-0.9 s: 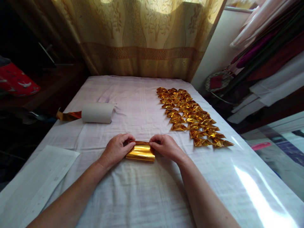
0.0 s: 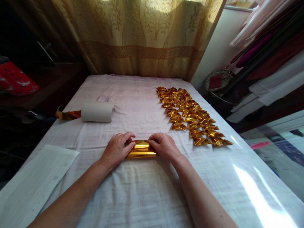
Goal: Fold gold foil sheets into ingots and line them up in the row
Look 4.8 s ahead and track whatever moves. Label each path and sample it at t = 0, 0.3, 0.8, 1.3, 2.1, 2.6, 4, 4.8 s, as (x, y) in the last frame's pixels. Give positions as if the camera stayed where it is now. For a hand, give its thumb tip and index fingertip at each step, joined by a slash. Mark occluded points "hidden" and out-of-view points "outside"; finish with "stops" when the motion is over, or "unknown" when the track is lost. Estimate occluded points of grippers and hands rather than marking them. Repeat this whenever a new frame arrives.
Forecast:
left hand: (133, 143)/(135, 139) (133, 144)/(136, 143) (136, 148)/(137, 144) (136, 153)/(137, 145) (135, 155)/(137, 145) (144, 157)/(138, 145) (133, 157)/(135, 144) (148, 188)/(148, 162)
right hand: (150, 141)/(149, 145) (151, 142)/(150, 143) (148, 139)/(144, 139) (143, 153)/(142, 154) (152, 159)/(157, 158) (151, 159)/(156, 157) (136, 176)/(135, 154) (149, 174)/(149, 153)

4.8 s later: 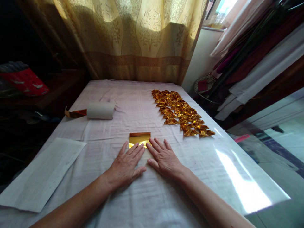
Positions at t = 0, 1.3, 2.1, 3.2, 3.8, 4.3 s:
left hand: (147, 170)/(146, 150) (129, 161)/(131, 152) (136, 147)/(135, 148) (130, 143)/(128, 148) stops
right hand: (147, 160)/(146, 144) (150, 155)/(147, 146) (147, 146)/(145, 144) (147, 139)/(150, 142) stops

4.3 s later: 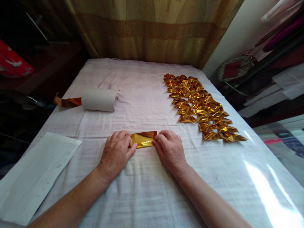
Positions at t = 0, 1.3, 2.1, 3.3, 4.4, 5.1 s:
left hand: (133, 143)/(131, 147) (129, 158)/(135, 148) (131, 159)/(137, 147) (133, 142)/(131, 131) (128, 140)/(125, 127) (149, 161)/(149, 149)
right hand: (155, 139)/(155, 140) (154, 139)/(156, 141) (148, 160)/(147, 143) (161, 145)/(157, 144) (159, 148)/(156, 148) (151, 154)/(147, 151)

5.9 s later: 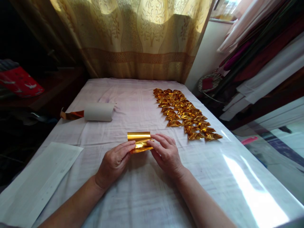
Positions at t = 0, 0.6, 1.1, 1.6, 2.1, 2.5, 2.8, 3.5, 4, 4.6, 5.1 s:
white paper sheet: (40, 179) (40, 179) (40, 179) (40, 179) (40, 179) (40, 179) (40, 179) (40, 179) (32, 185) (68, 176) (86, 176)
left hand: (129, 151)/(137, 147) (131, 158)/(132, 158) (131, 154)/(129, 155) (136, 161)/(142, 153) (141, 166)/(144, 155) (133, 168)/(137, 157) (126, 171)/(132, 158) (128, 171)/(132, 158) (97, 163)/(97, 148) (110, 168)/(103, 153) (88, 177)/(78, 164)
right hand: (152, 147)/(147, 142) (146, 154)/(145, 154) (148, 149)/(150, 152) (148, 149)/(151, 151) (147, 148)/(148, 147) (150, 148)/(149, 149) (153, 147)/(149, 148) (147, 164)/(146, 148) stops

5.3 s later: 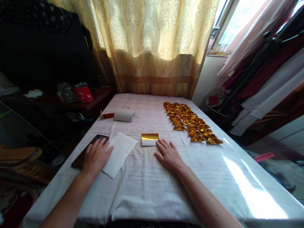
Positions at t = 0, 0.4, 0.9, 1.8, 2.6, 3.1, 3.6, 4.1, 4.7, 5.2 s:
white paper sheet: (118, 153) (118, 153) (118, 153) (118, 153) (118, 153) (97, 146) stops
dark brown smartphone: (88, 152) (94, 147) (88, 142) (93, 141) (94, 144) hidden hidden hidden hidden hidden
left hand: (109, 148)/(108, 144) (100, 150)/(89, 148) (90, 136)/(94, 137) (98, 136)/(96, 133) (110, 149)/(104, 150) (88, 140)/(85, 145) (106, 141)/(105, 136) (146, 150)/(149, 146) (146, 148)/(147, 141) (146, 146)/(146, 143)

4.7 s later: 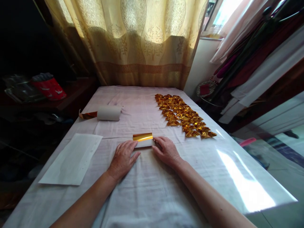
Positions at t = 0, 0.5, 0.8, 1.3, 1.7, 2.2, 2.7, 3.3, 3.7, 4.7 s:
gold foil sheet with white backing: (143, 141) (144, 142) (145, 141) (144, 141) (146, 141) (145, 143) (147, 142) (144, 142) (145, 147) (145, 147)
left hand: (138, 152)/(138, 143) (137, 150)/(138, 146) (138, 149)/(139, 145) (137, 149)/(138, 148) (136, 146)/(136, 140) (133, 143)/(131, 132) (135, 145)/(140, 141) (132, 145)/(137, 140) (132, 149)/(138, 147) (141, 158)/(142, 154)
right hand: (154, 146)/(151, 139) (152, 148)/(151, 144) (153, 148)/(152, 145) (153, 147)/(152, 147) (155, 142)/(154, 143) (155, 141)/(155, 138) (156, 139)/(156, 134) (160, 148)/(149, 137) (159, 151)/(150, 142) (151, 155)/(149, 147)

